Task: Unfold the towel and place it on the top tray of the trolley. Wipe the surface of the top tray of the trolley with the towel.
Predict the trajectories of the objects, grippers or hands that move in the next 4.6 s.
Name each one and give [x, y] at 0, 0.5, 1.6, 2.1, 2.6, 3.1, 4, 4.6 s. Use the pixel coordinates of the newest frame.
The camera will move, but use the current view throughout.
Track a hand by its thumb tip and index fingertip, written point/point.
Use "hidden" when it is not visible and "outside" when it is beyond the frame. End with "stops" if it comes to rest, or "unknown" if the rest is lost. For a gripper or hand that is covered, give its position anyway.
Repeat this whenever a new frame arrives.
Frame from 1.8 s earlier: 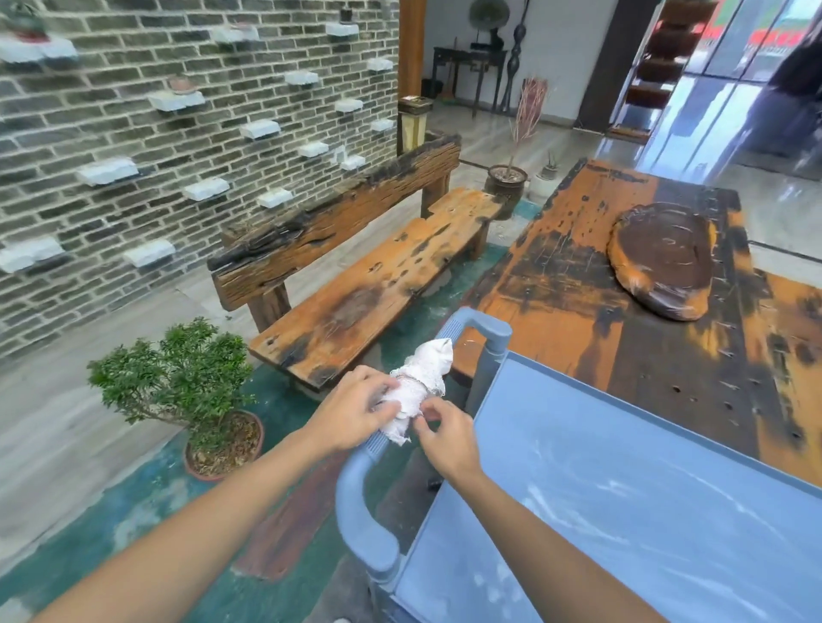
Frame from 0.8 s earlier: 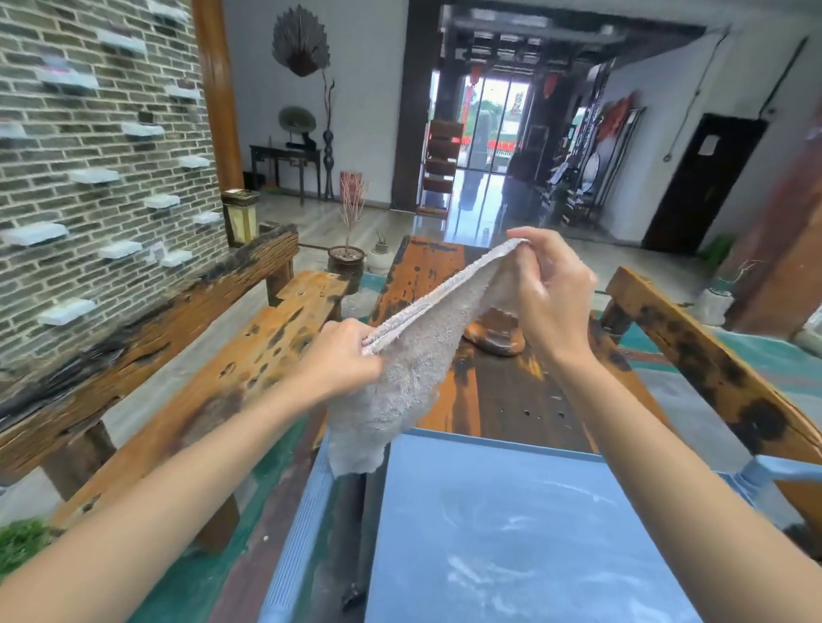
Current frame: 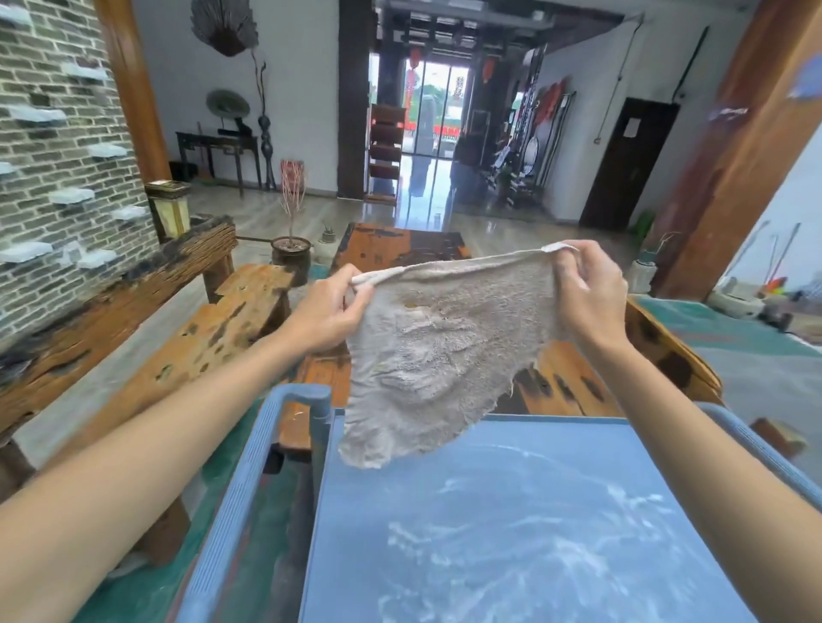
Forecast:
white towel: [443, 344] [472, 393] outside outside [417, 610] [402, 558] [389, 471] [384, 453]
left hand: [372, 283]/[364, 297] [395, 341]/[392, 349] [322, 596]/[304, 615] [378, 569]/[371, 572] [370, 620]/[369, 568] [368, 559]/[368, 521] [364, 466]/[368, 445] [355, 451]/[335, 427]
right hand: [565, 251]/[555, 250] [575, 340]/[562, 339] [540, 581]/[534, 588] [448, 597]/[440, 563] outside/[379, 595] [381, 591]/[374, 545] [374, 487]/[372, 460] [353, 472]/[343, 450]

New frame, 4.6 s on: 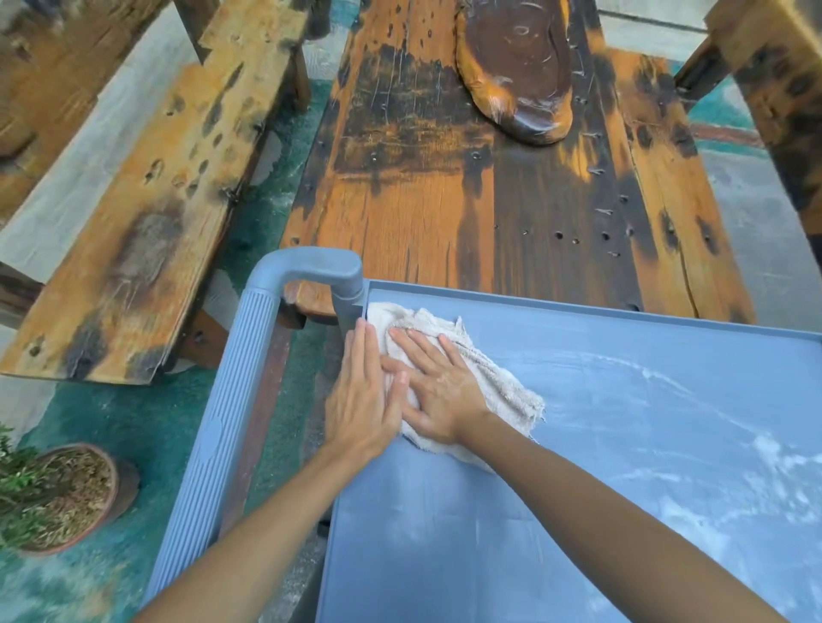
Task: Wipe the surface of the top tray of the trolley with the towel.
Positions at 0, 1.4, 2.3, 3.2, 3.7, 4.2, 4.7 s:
white towel: [443, 379] [564, 371] [761, 395] [807, 419] outside outside [798, 520]
left hand: [398, 374]/[367, 326] [521, 375]/[497, 339] [612, 377]/[586, 310] [610, 377]/[587, 309] [613, 375]/[589, 309] [615, 397]/[610, 332] [584, 397]/[599, 341]
right hand: [395, 391]/[381, 354] [529, 355]/[519, 321] [731, 367]/[729, 333] [804, 384]/outside outside outside/[811, 440] [767, 479]/[784, 454]

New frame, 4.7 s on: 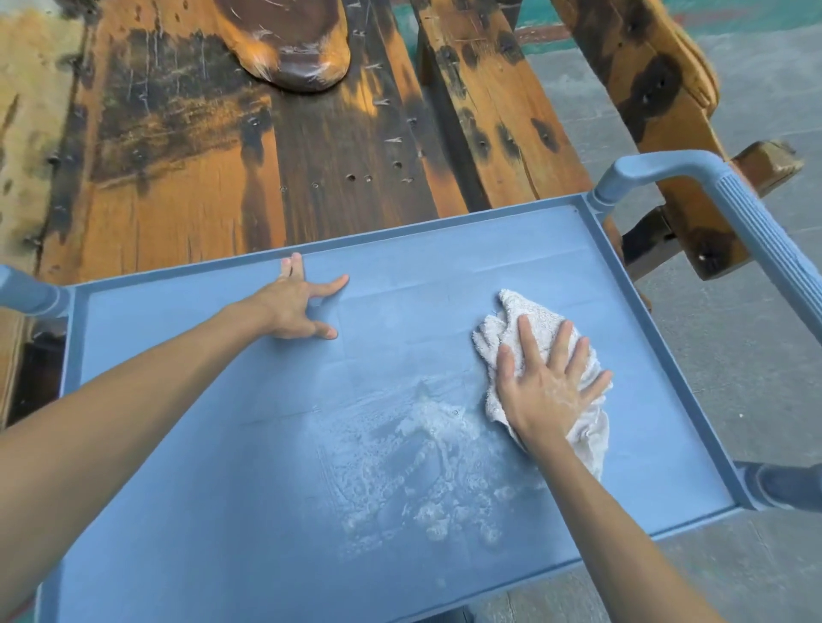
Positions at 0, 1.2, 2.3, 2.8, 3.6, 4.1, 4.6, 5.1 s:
white towel: [542, 379] [378, 404] [174, 496] [161, 565] [299, 513] [379, 485] [547, 420] [612, 435]
left hand: [335, 333]/[344, 273] [64, 403]/[59, 372] [81, 392]/[57, 372] [114, 401]/[59, 377] [219, 447]/[198, 391] [326, 431]/[324, 408] [464, 399]/[457, 379] [460, 412]/[457, 371]
right hand: [509, 351]/[528, 323] [330, 383]/[365, 351] [133, 563]/[138, 513] [141, 591]/[125, 540] [246, 548]/[245, 479] [324, 526]/[320, 462] [499, 444]/[491, 390] [629, 407]/[632, 368]

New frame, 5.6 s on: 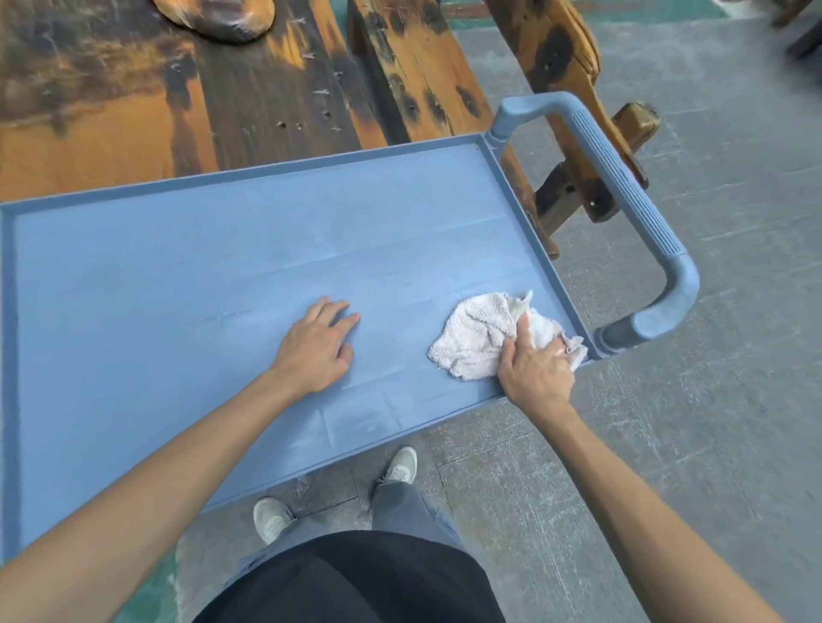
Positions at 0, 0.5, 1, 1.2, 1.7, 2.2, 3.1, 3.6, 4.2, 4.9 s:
white towel: [501, 338] [378, 382] [204, 443] [120, 481] [104, 526] [329, 459] [400, 437] [284, 487] [93, 550] [274, 554]
left hand: [345, 346]/[353, 313] [220, 386]/[237, 368] [37, 413]/[50, 403] [24, 418]/[48, 407] [101, 472]/[125, 463] [347, 518]/[329, 460] [337, 483]/[349, 442] [95, 615]/[1, 598] outside [214, 613]/[222, 585]
right hand: [509, 343]/[529, 315] [368, 403]/[401, 371] [187, 474]/[218, 442] [106, 540]/[144, 476] [174, 574]/[129, 542] [389, 495]/[352, 461] [405, 462]/[408, 431] [304, 508]/[276, 458] [82, 597]/[11, 587] [287, 527]/[265, 538]

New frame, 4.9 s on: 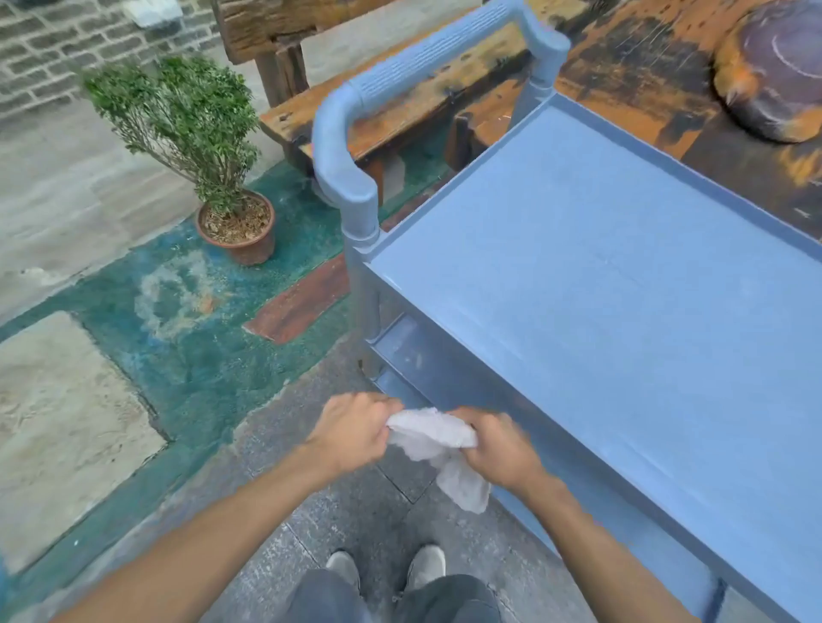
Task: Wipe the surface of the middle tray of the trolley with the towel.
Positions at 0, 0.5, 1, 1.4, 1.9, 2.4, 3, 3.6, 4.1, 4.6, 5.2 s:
white towel: [439, 447] [443, 351] [442, 373] [453, 373] [422, 391] [425, 351] [484, 282] [514, 275] [618, 352] [731, 432] [720, 459]
left hand: [378, 423]/[395, 415] [466, 397]/[462, 369] [465, 410]/[465, 374] [430, 334]/[436, 334] [426, 293]/[420, 282] [436, 263]/[426, 268] [442, 275]/[434, 278] [452, 286]/[453, 265] [482, 295]/[473, 278] [532, 330]/[523, 326] [511, 308]/[509, 306]

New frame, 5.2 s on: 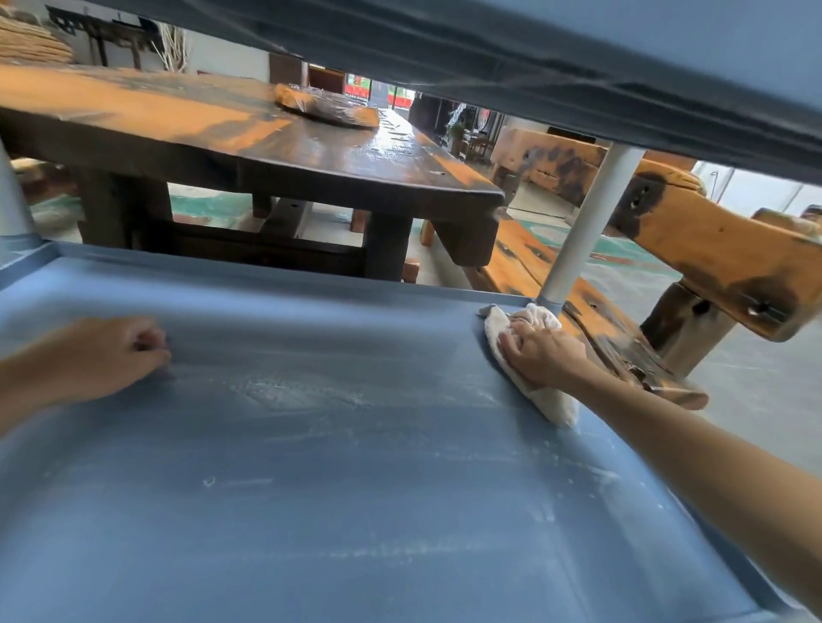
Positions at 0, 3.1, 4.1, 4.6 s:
white towel: [529, 360] [1, 390] outside [74, 490]
left hand: [157, 359]/[148, 355] outside outside [39, 362]/[50, 368]
right hand: [505, 329]/[513, 329] outside outside outside

